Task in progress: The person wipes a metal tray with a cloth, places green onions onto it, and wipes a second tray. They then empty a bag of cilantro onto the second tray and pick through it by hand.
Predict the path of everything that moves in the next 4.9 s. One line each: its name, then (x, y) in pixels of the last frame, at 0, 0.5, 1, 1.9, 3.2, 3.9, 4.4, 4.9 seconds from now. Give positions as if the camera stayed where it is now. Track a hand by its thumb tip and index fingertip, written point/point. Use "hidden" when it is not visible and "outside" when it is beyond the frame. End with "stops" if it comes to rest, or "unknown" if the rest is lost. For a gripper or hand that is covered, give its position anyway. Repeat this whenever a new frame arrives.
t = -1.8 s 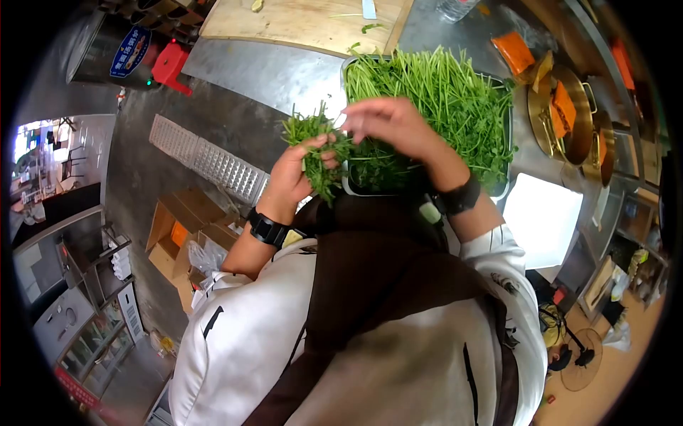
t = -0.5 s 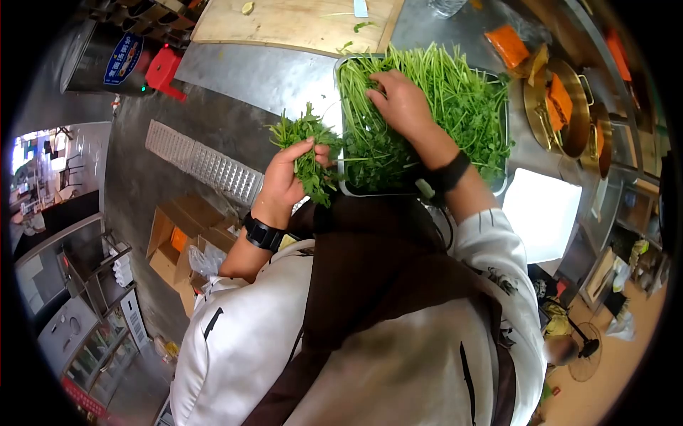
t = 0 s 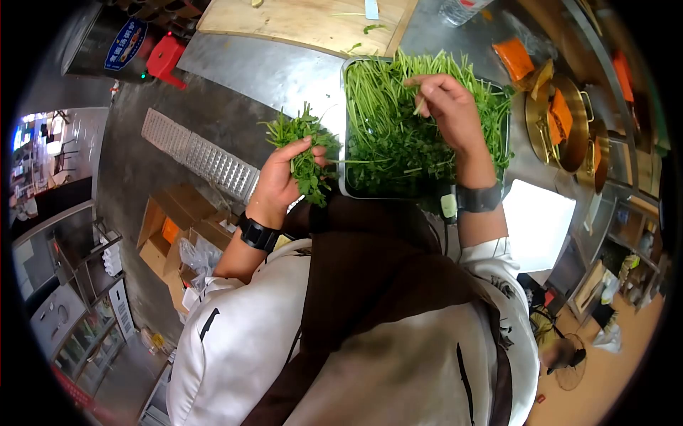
small bunch of cilantro sprigs: (302, 150) (301, 150) (304, 149) (303, 148) (330, 159) (313, 151) (292, 142) (281, 146)
left hand: (307, 136)/(311, 135) (308, 136)/(312, 135) (312, 134)/(314, 135) (312, 134)/(315, 134) (335, 148)/(350, 144) (314, 132)/(329, 128) (270, 132)/(284, 120) (233, 116)/(277, 117)
right hand: (419, 83)/(416, 84) (394, 74)/(393, 69) (384, 83)/(379, 75) (401, 113)/(404, 108) (384, 89)/(383, 77) (338, 169)/(334, 150) (422, 106)/(421, 96) (377, 79)/(377, 73)

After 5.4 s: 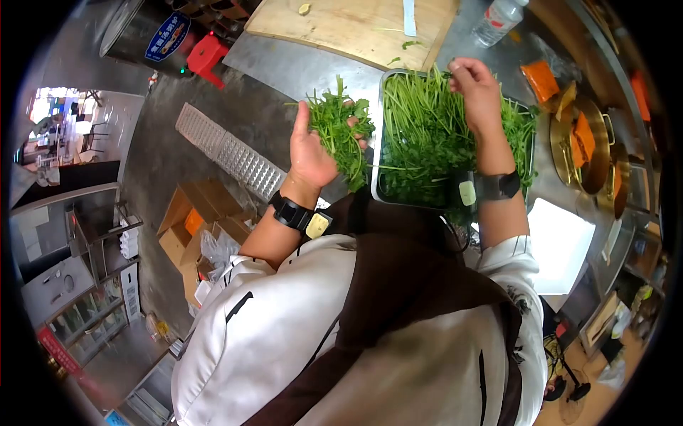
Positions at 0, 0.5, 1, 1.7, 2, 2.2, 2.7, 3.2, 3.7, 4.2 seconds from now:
small bunch of cilantro sprigs: (339, 130) (384, 142) (367, 137) (342, 136) (287, 132) (297, 133) (308, 138) (307, 148) (309, 151) (321, 151)
left hand: (303, 100)/(351, 100) (374, 105)/(395, 109) (368, 130)/(377, 113) (325, 137)/(331, 110) (263, 138)/(261, 102) (272, 138)/(272, 101) (283, 145)/(286, 112) (302, 144)/(299, 123) (306, 143)/(306, 122) (333, 142)/(338, 126)
right hand: (452, 63)/(450, 62) (412, 114)/(409, 109) (429, 133)/(429, 111) (431, 128)/(427, 127) (469, 124)/(467, 122) (452, 158)/(452, 149) (441, 156)/(440, 152) (483, 152)/(480, 143) (410, 125)/(410, 121) (416, 104)/(416, 105)

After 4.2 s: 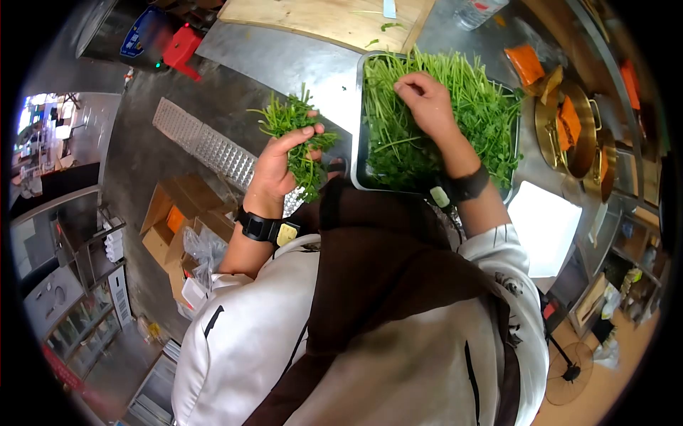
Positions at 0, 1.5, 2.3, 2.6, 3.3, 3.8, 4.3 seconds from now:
small bunch of cilantro sprigs: (297, 138) (332, 132) (305, 129) (299, 132) (309, 136) (311, 133) (315, 126)
left hand: (308, 128)/(314, 111) (343, 117)/(349, 113) (309, 111)/(315, 106) (305, 115)/(313, 110) (316, 116)/(323, 112) (321, 113)/(329, 111) (318, 107)/(327, 107)
right hand: (396, 86)/(396, 87) (468, 103)/(464, 98) (371, 120)/(373, 113) (383, 103)/(384, 103) (373, 118)/(377, 113) (396, 96)/(397, 99) (376, 129)/(370, 121)

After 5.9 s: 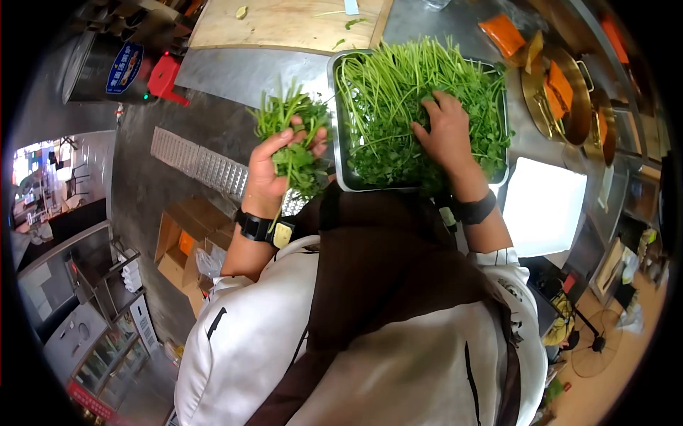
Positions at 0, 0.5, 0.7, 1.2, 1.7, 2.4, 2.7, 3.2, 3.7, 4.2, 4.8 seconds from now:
small bunch of cilantro sprigs: (292, 137) (287, 130) (281, 130) (278, 133) (285, 131) (295, 137) (303, 137) (327, 143) (310, 141) (342, 145) (308, 142)
left hand: (291, 129)/(301, 116) (276, 118)/(284, 106) (272, 117)/(279, 106) (273, 118)/(281, 108) (290, 118)/(295, 108) (300, 122)/(303, 114) (310, 123)/(319, 111) (331, 124)/(344, 122) (309, 130)/(315, 119) (342, 119)/(363, 114) (312, 140)/(316, 131)
right hand: (420, 121)/(427, 99) (381, 142)/(380, 129) (375, 145)/(372, 132) (385, 96)/(385, 91) (426, 70)/(420, 69) (383, 96)/(382, 89) (425, 80)/(421, 76) (355, 144)/(347, 137) (393, 79)/(394, 84) (441, 72)/(431, 74) (395, 120)/(393, 111)

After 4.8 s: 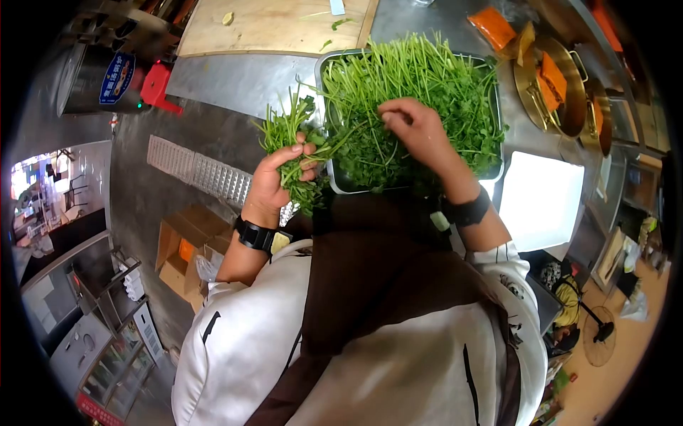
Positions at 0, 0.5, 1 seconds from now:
left hand: (299, 145)/(302, 136) (310, 144)/(317, 138) (320, 142)/(326, 137)
right hand: (382, 120)/(380, 112) (395, 93)/(399, 91) (403, 90)/(401, 88)

